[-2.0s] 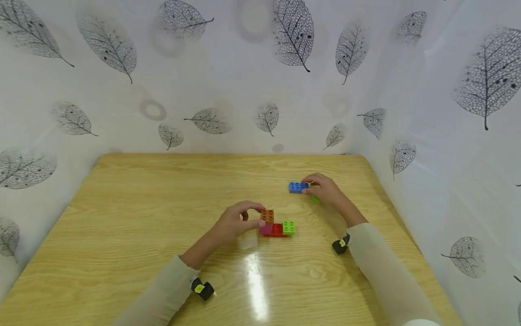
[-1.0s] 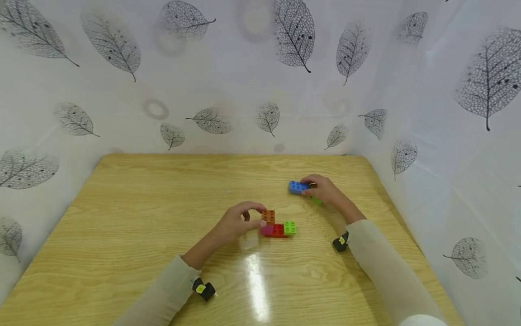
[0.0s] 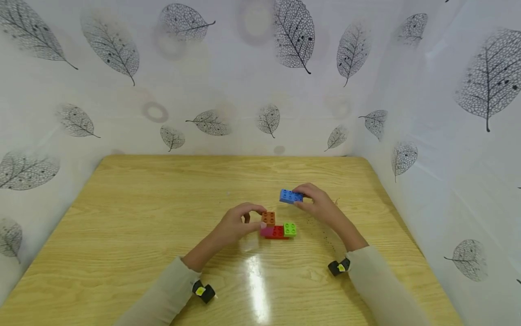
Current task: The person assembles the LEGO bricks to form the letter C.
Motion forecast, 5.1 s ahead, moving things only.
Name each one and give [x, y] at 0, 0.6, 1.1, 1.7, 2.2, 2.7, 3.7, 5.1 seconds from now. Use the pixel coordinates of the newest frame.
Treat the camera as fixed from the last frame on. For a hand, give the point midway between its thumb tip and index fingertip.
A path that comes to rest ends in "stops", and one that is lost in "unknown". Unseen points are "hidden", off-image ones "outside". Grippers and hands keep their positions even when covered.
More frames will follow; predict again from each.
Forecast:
blue 2x4 LEGO brick: [291, 197] [287, 202] [282, 213] stops
right hand: [293, 198] [288, 204] [283, 214] [280, 215] [278, 216] [279, 217] [278, 218] [309, 197]

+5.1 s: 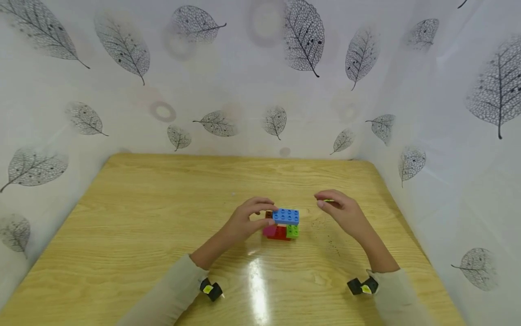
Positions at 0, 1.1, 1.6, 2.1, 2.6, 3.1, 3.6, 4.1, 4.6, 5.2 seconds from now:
lime green 2x2 LEGO brick: hidden [324, 202] [323, 202] [322, 203] [318, 203] [308, 208] [301, 216] [298, 221] stops
right hand: [316, 200] [325, 200] [323, 202] [322, 202] [316, 202] [308, 212] [300, 221] [297, 226] stops

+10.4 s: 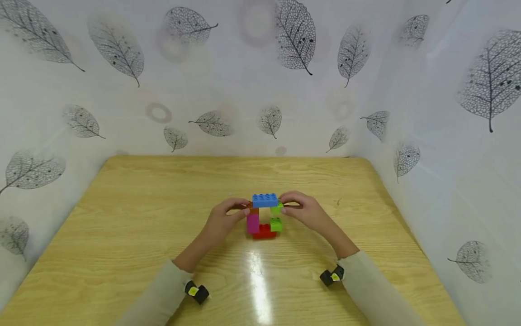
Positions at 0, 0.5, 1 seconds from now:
blue 2x4 LEGO brick: [265, 200] [258, 194] [253, 194]
lime green 2x2 LEGO brick: [277, 209] [268, 202] [263, 200]
red, pink, orange and green LEGO assembly: [257, 225] [250, 222] [245, 220]
left hand: [250, 208] [243, 198] [240, 197]
right hand: [279, 206] [270, 199] [265, 198]

